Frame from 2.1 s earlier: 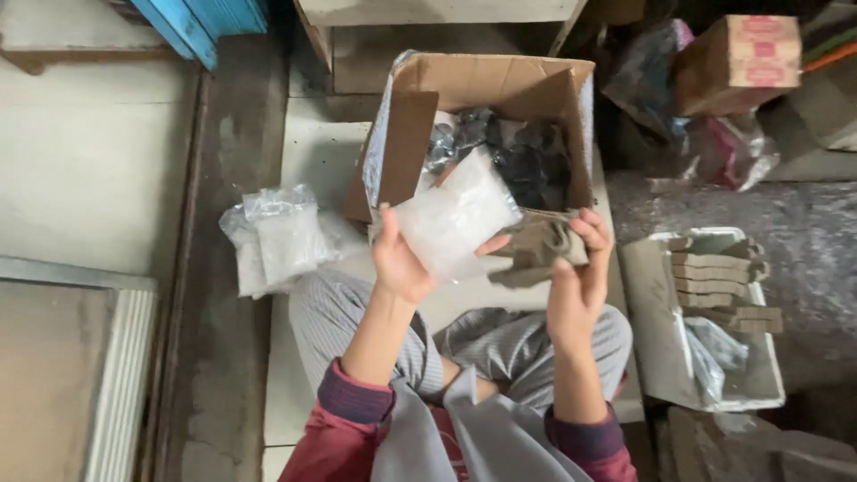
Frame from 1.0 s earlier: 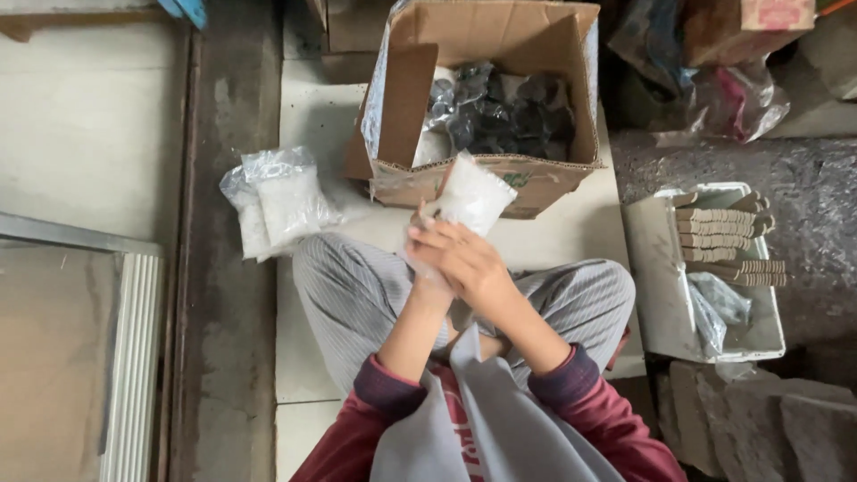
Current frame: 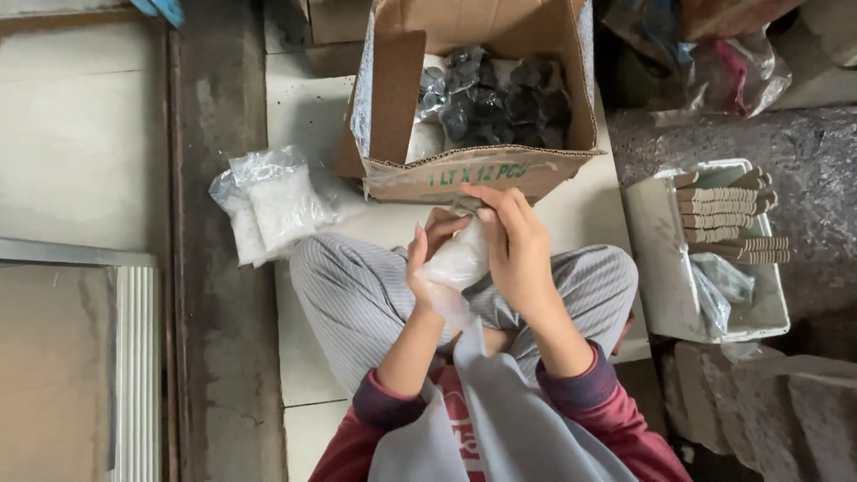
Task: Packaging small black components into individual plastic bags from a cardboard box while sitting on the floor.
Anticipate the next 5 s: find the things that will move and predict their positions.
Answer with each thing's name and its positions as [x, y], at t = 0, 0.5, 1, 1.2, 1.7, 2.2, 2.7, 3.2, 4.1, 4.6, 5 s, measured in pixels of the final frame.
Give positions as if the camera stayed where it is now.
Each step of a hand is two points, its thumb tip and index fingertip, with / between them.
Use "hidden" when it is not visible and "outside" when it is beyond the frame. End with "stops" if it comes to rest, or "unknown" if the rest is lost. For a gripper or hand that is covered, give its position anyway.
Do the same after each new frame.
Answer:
clear bag of white granules: [455, 262] [453, 266] [448, 276] [464, 278] [481, 261] [491, 264] [478, 265] [452, 245] [466, 260] [473, 283] [472, 278]
olive-gray wiping cloth: [469, 209] [519, 232] [497, 265] [506, 262] [512, 255] [528, 256] [517, 244] [569, 227] [539, 281] [521, 270] [525, 241]
left hand: [415, 229]/[469, 218] [412, 236]/[460, 234] [427, 229]/[474, 237] [460, 277]/[487, 230] [500, 286]/[492, 239] [501, 289]/[493, 255] [491, 276]/[482, 245] [433, 244]/[424, 221] [451, 263]/[443, 242] [487, 263]/[491, 252] [469, 249]/[478, 242]
right hand: [484, 209]/[467, 192] [555, 175]/[543, 160] [513, 226]/[508, 203] [511, 233]/[509, 210] [528, 240]/[536, 199] [549, 217]/[559, 195] [506, 248]/[513, 218] [587, 234]/[615, 208] [516, 230]/[509, 213] [487, 244]/[494, 248] [537, 240]/[527, 206]

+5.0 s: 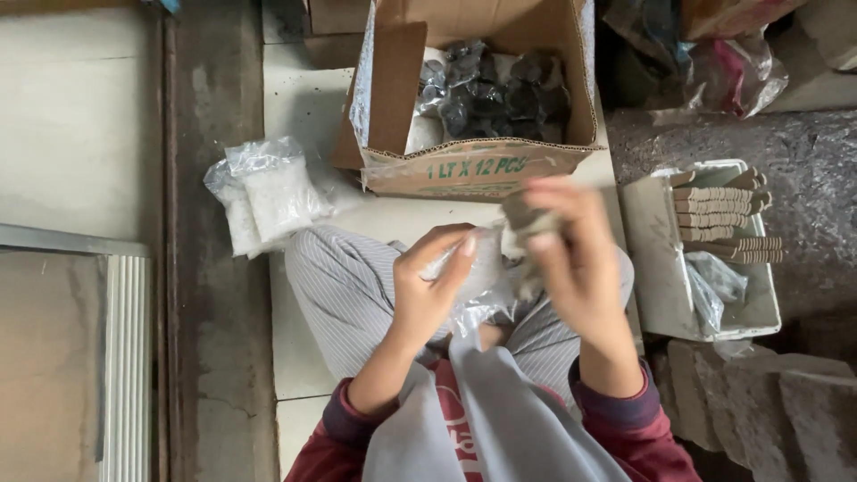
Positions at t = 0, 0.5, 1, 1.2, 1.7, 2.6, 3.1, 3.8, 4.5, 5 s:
clear bag of white granules: [474, 270] [485, 273] [486, 275] [486, 273] [480, 272] [481, 271] [483, 267] [485, 258] stops
olive-gray wiping cloth: [528, 234] [549, 241] [536, 286] [522, 286] [509, 293] [510, 294] [510, 294] [511, 285] [529, 251] [506, 249]
left hand: [471, 241]/[481, 234] [482, 255]/[490, 248] [485, 256]/[496, 243] [483, 258]/[497, 244] [482, 256]/[500, 246] [483, 257]/[500, 246] [482, 254]/[501, 242] [485, 246]/[504, 234] [489, 246]/[486, 228] [477, 244]/[487, 230]
right hand: [540, 233]/[530, 199] [591, 207]/[578, 206] [512, 250]/[512, 244] [511, 251]/[512, 247] [516, 251]/[515, 247] [513, 251]/[512, 246] [512, 247]/[511, 241] [516, 239]/[514, 234] [544, 239]/[546, 222] [522, 215]/[511, 212]

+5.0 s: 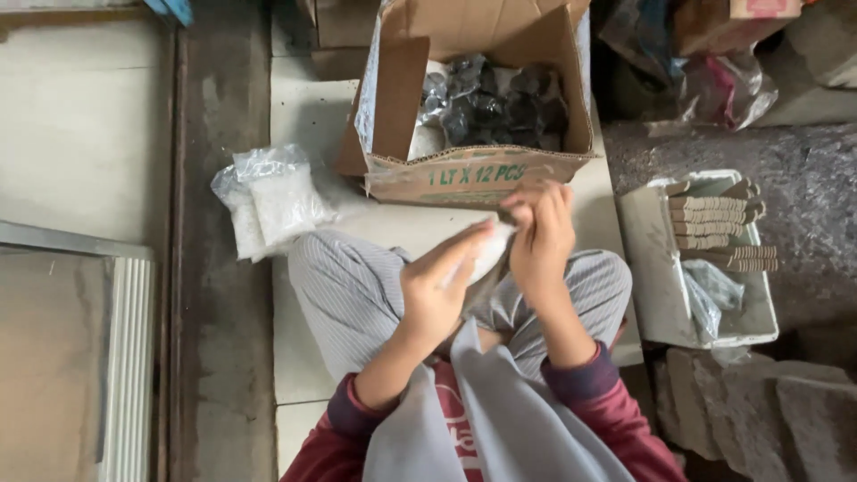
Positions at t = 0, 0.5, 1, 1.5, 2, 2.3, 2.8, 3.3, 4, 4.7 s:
clear bag of white granules: [487, 250] [430, 201] [510, 179] [507, 180] [489, 176] [484, 195] [474, 220] [466, 214] [466, 233] [468, 250]
olive-gray wiping cloth: [506, 248] [512, 272] [530, 232] [518, 242] [556, 187] [567, 156] [508, 230] [488, 227] [488, 226] [496, 233]
left hand: [477, 241]/[487, 228] [360, 170]/[362, 155] [442, 162]/[431, 142] [534, 198]/[506, 206] [484, 163]/[490, 158] [480, 179]/[489, 187] [470, 188]/[468, 223] [457, 180]/[464, 200] [466, 208]/[465, 177] [465, 202]/[473, 203]
right hand: [521, 214]/[510, 212] [507, 231]/[494, 223] [526, 179]/[526, 182] [500, 184]/[516, 200] [568, 149]/[565, 131] [580, 125]/[600, 129] [505, 198]/[477, 202] [477, 251]/[479, 225] [476, 208]/[471, 165] [472, 231]/[469, 163]

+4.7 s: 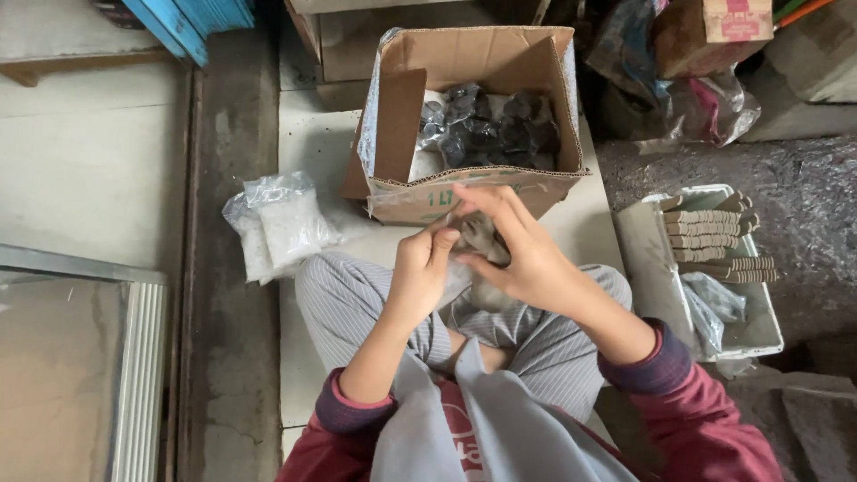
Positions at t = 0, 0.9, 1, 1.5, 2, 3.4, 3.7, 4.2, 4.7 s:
clear bag of white granules: [458, 265] [458, 264] [453, 265] [471, 269] [472, 268] [439, 213] [433, 213] [440, 192] [426, 208]
olive-gray wiping cloth: [482, 248] [492, 250] [480, 244] [521, 248] [505, 238] [461, 226] [473, 215] [525, 210] [486, 269]
left hand: [455, 220]/[463, 222] [451, 216]/[460, 186] [450, 213]/[462, 196] [480, 226]/[479, 219] [464, 217]/[470, 214] [390, 191]/[428, 185] [373, 199]/[411, 184] [390, 206]/[407, 193] [396, 211]/[446, 192]
right hand: [461, 247]/[454, 183] [467, 253]/[456, 175] [472, 257]/[457, 184] [488, 259]/[465, 203] [472, 247]/[479, 185] [464, 234]/[449, 209] [479, 227]/[486, 197] [489, 211]/[536, 196] [475, 279]/[480, 258]

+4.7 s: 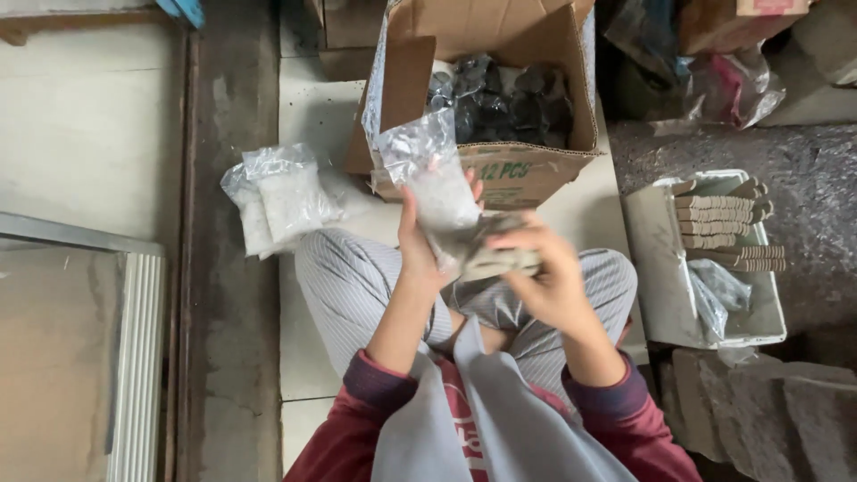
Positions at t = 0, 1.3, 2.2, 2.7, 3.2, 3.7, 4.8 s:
clear bag of white granules: [435, 185] [445, 214] [422, 212] [445, 240] [430, 207] [433, 228] [478, 190]
olive-gray wiping cloth: [498, 250] [466, 148] [514, 233] [441, 170] [475, 197] [433, 175] [465, 219]
left hand: [405, 187]/[457, 168] [421, 193]/[453, 179] [385, 195]/[423, 162] [413, 204]/[465, 187] [395, 191]/[428, 172] [402, 198]/[451, 183] [473, 229]/[450, 185]
right hand: [486, 260]/[493, 238] [474, 168]/[474, 141] [525, 265]/[511, 226] [447, 181]/[427, 149] [482, 224]/[479, 191] [429, 198]/[407, 180] [470, 257]/[452, 221]

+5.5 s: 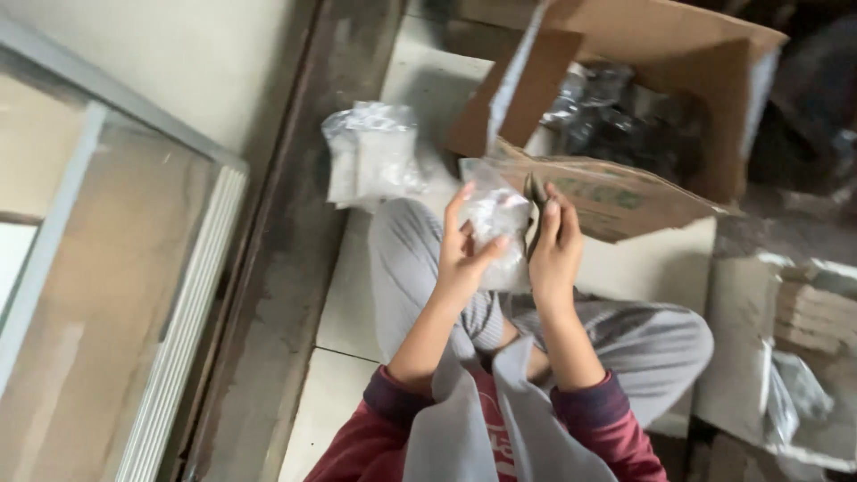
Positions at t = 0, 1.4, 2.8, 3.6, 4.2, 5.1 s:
clear bag of white granules: [495, 225] [366, 157] stops
olive-gray wiping cloth: [536, 208] [521, 283] hidden [583, 251] [586, 284] [669, 283]
clear bag of white granules: hidden hidden [540, 142] [635, 121] [558, 248] [581, 238]
open cardboard box: [623, 118] [623, 118] [629, 98] [636, 104] [615, 157] [615, 157]
left hand: [505, 235]/[466, 182] [490, 174]/[493, 149] [588, 182]/[605, 174] [600, 219]/[596, 186] [558, 253]/[547, 231] [546, 201]/[571, 188]
right hand: [553, 204]/[544, 187] [524, 282]/[527, 267] [530, 158]/[544, 174] [641, 154]/[638, 152] [591, 262]/[577, 275] [646, 298]/[692, 271]

